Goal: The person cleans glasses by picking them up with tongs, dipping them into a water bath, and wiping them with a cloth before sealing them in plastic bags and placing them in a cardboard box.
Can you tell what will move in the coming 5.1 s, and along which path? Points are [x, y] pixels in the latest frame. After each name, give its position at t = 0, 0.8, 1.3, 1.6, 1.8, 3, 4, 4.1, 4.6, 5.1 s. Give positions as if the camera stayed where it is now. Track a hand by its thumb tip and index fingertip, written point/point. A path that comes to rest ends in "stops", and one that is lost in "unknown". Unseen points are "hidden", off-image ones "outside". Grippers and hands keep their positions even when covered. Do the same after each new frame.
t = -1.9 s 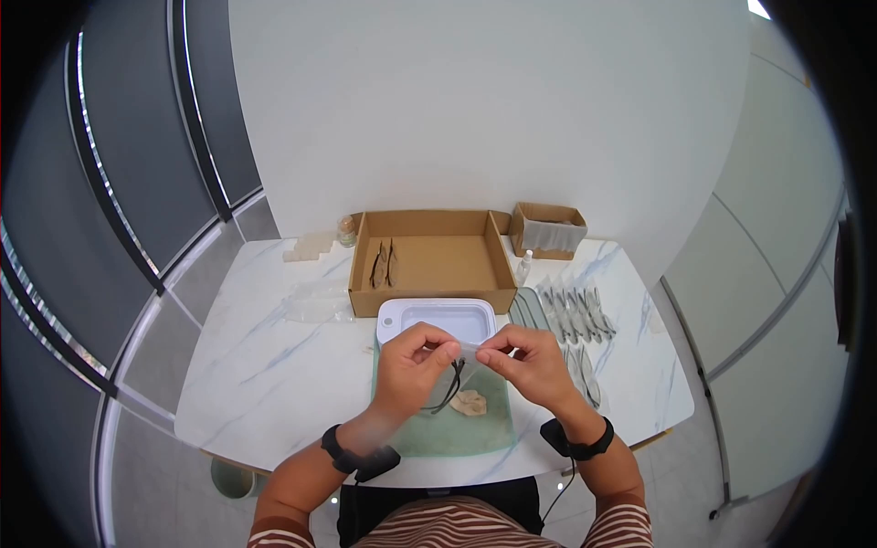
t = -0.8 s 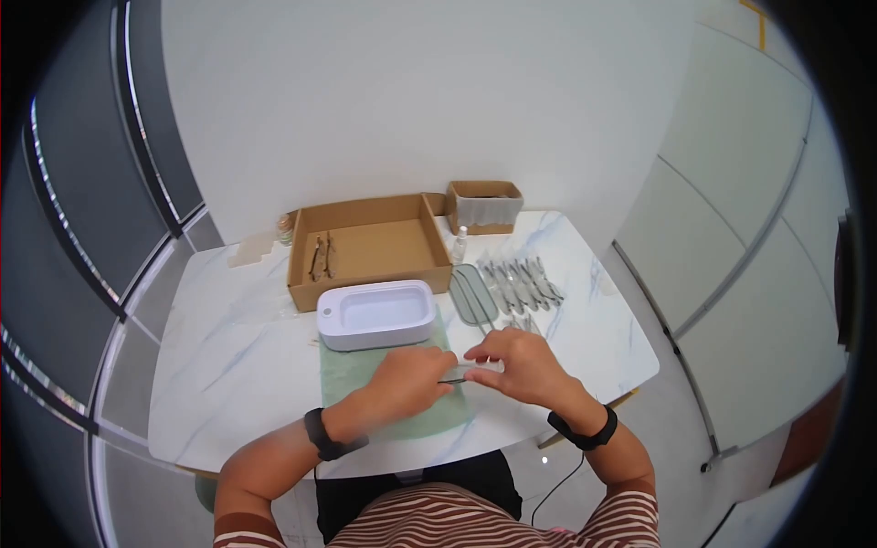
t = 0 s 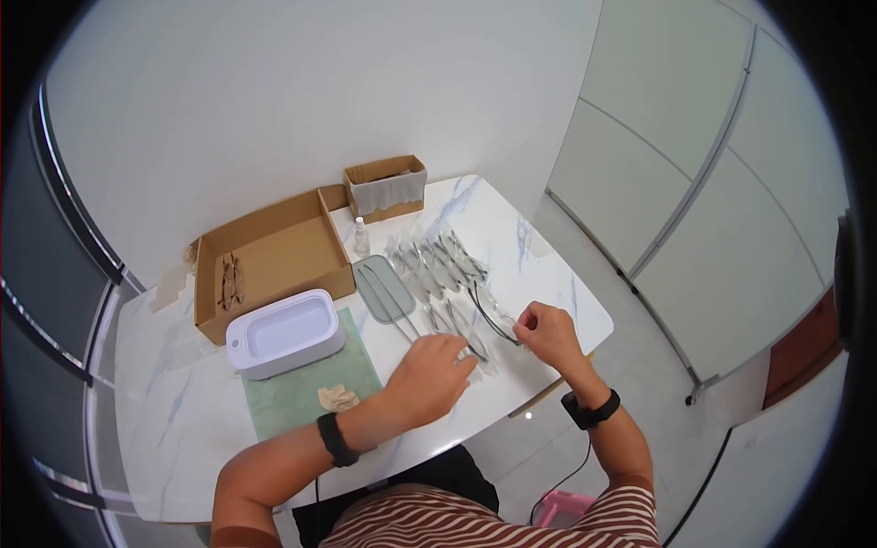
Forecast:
black glasses in a clear plastic bag: [492, 312] [480, 321] [490, 313] [493, 314] [497, 314] [475, 322] [483, 326] stops
left hand: [462, 385]/[473, 358] [457, 394]/[464, 372] [442, 392]/[443, 377] [433, 391]/[428, 384] [430, 389]/[425, 380] [405, 379]/[408, 362] [373, 372]/[370, 362] [349, 363]/[345, 359] [175, 286]/[172, 291] [189, 359]/[187, 359]
right hand: [519, 326]/[524, 329] [500, 333]/[508, 334] [502, 327]/[517, 319] [508, 325]/[520, 319] [509, 320]/[520, 319] [486, 337]/[492, 324] [492, 316]/[504, 300] [489, 292]/[500, 291] [278, 290]/[285, 284] [181, 366]/[186, 360]

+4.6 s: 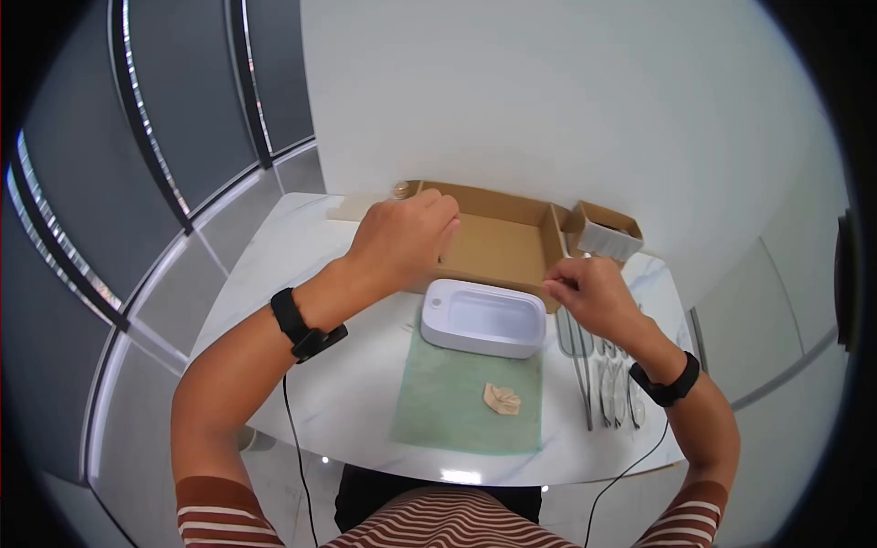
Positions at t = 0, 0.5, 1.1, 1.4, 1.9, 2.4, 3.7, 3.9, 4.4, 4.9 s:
clear plastic bag: hidden [368, 266] [374, 272] [461, 256] [502, 250] [496, 266] [485, 266] [468, 253] [396, 205] [397, 207]
left hand: [452, 222]/[442, 224] [356, 283]/[353, 281] [358, 285]/[355, 282] [441, 267]/[442, 263] [501, 273]/[509, 237] [503, 287]/[507, 250] [496, 283]/[494, 249] [476, 264]/[473, 236] [405, 209]/[393, 191] [410, 212]/[393, 195]
right hand: [547, 287]/[551, 285] [381, 293]/[385, 290] [425, 308]/[424, 302] [506, 285]/[513, 265] [527, 272]/[531, 273] [503, 289]/[503, 283] [499, 298]/[503, 261] [529, 279]/[530, 256] [481, 259]/[486, 256] [436, 251]/[449, 251]

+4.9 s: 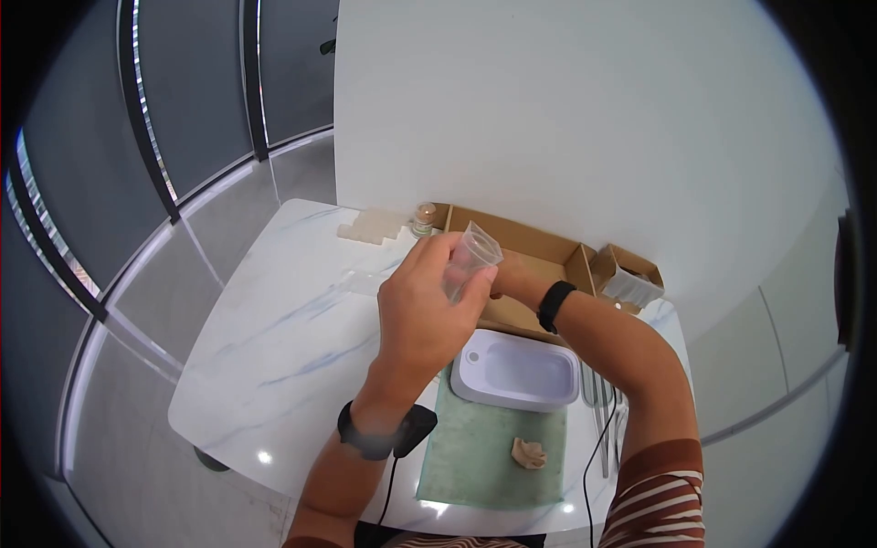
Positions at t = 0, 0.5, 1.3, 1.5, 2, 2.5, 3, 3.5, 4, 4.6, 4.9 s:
black-framed glasses: hidden hidden [565, 295] [588, 292] [614, 378] [619, 394] [608, 401] [603, 417] [577, 410] [580, 432] [575, 438]
clear plastic bag: [469, 262] [474, 265] [514, 305] [516, 309] [554, 363] [563, 377] [572, 391] [585, 414] [589, 411] [590, 431] [585, 438]
left hand: [485, 271]/[464, 244] [490, 276]/[467, 249] [527, 317]/[511, 296] [523, 326]/[512, 298] [558, 378]/[558, 345] [564, 389]/[569, 359] [570, 416]/[582, 383] [590, 408]/[591, 402] [593, 385]/[596, 376] [603, 402]/[600, 394] [602, 407]/[601, 405]
right hand: [473, 294]/[484, 293] [497, 294]/[503, 300] [588, 296]/[596, 308] [619, 297]/[622, 315] [663, 383]/[658, 396] [667, 399]/[661, 413] [654, 398]/[650, 411] [639, 397]/[639, 394] [640, 383]/[636, 368] [619, 409]/[616, 406] [613, 411]/[614, 406]

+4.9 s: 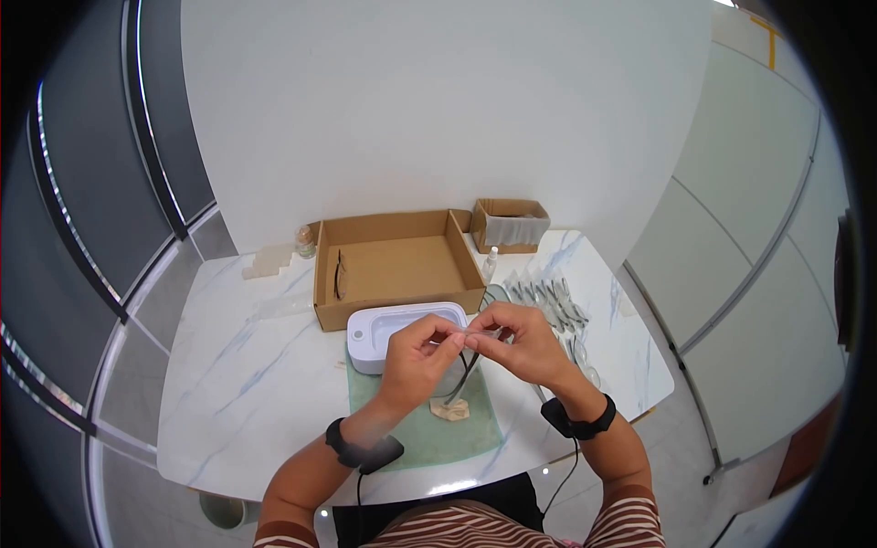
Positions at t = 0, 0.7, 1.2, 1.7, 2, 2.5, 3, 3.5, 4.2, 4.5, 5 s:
black-framed glasses: [456, 374] [454, 381] [518, 358] [521, 370] [521, 386] [533, 372] [594, 334] [604, 352] [594, 359] stops
clear plastic bag: [455, 370] [454, 376] [518, 353] [523, 364] [522, 382] [533, 369] [594, 332] [604, 351] [594, 359] stops
left hand: [459, 337]/[461, 336] [459, 338]/[461, 337] [492, 381]/[492, 362] [495, 392]/[498, 377] [493, 398]/[498, 382] [509, 378]/[515, 362] [564, 336]/[568, 322] [601, 436]/[610, 417] [605, 425]/[606, 413] [591, 396]/[572, 397] [335, 297]/[337, 297]
right hand: [468, 336]/[472, 332] [480, 345]/[481, 343] [562, 321]/[558, 327] [563, 344]/[556, 326] [559, 375]/[559, 362] [579, 365]/[577, 354] [631, 347]/[630, 346] [628, 366]/[630, 366] [618, 367]/[621, 370] [619, 342]/[622, 350] [466, 338]/[463, 337]

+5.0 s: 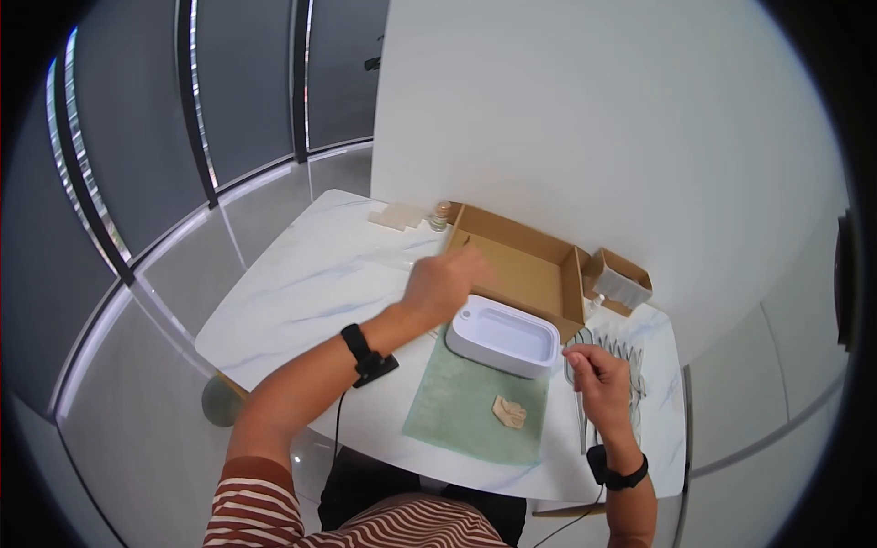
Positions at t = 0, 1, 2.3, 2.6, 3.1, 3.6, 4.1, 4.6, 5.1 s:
black-framed glasses: [466, 242] [466, 242] [466, 242] [466, 242] [464, 257] [511, 258] [561, 347] [580, 396] [575, 398]
clear plastic bag: [397, 259] [406, 264] [459, 299] [433, 279] [434, 280] [446, 295] [501, 338] [544, 388] [561, 397]
left hand: [480, 272]/[481, 273] [398, 280]/[397, 264] [469, 314]/[463, 296] [446, 294]/[437, 278] [445, 298]/[436, 279] [455, 314]/[447, 290] [496, 354]/[495, 326] [534, 402]/[542, 376] [548, 391]/[551, 389]
right hand: [571, 354]/[567, 353] [422, 322]/[423, 297] [498, 280]/[495, 278] [464, 271]/[461, 262] [471, 275]/[477, 273] [535, 260]/[535, 261] [602, 358]/[597, 355] [609, 396]/[604, 393] [596, 389]/[592, 380]

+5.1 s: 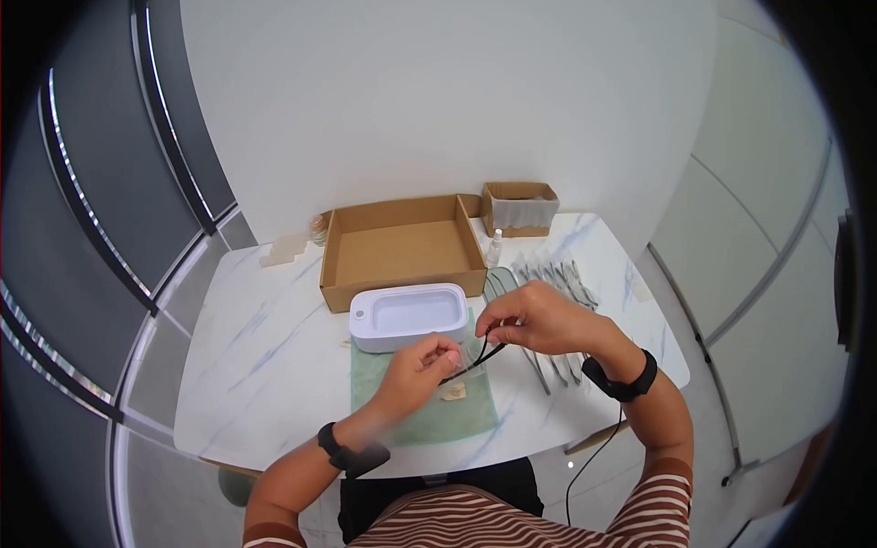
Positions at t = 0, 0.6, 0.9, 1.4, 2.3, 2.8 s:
black-framed glasses: [470, 359] [434, 348] [446, 375] [458, 369] [606, 390] [629, 335]
clear plastic bag: [459, 362] [431, 340] [443, 371] [457, 363] [604, 390] [629, 334]
left hand: [453, 357]/[458, 353] [422, 316]/[429, 307] [445, 339]/[448, 333] [455, 337]/[455, 326] [587, 386]/[598, 378] [600, 397]/[620, 373]
right hand: [494, 339]/[483, 332] [459, 326]/[460, 295] [453, 338]/[456, 332] [479, 333]/[478, 337] [616, 400]/[622, 394] [644, 350]/[645, 351]

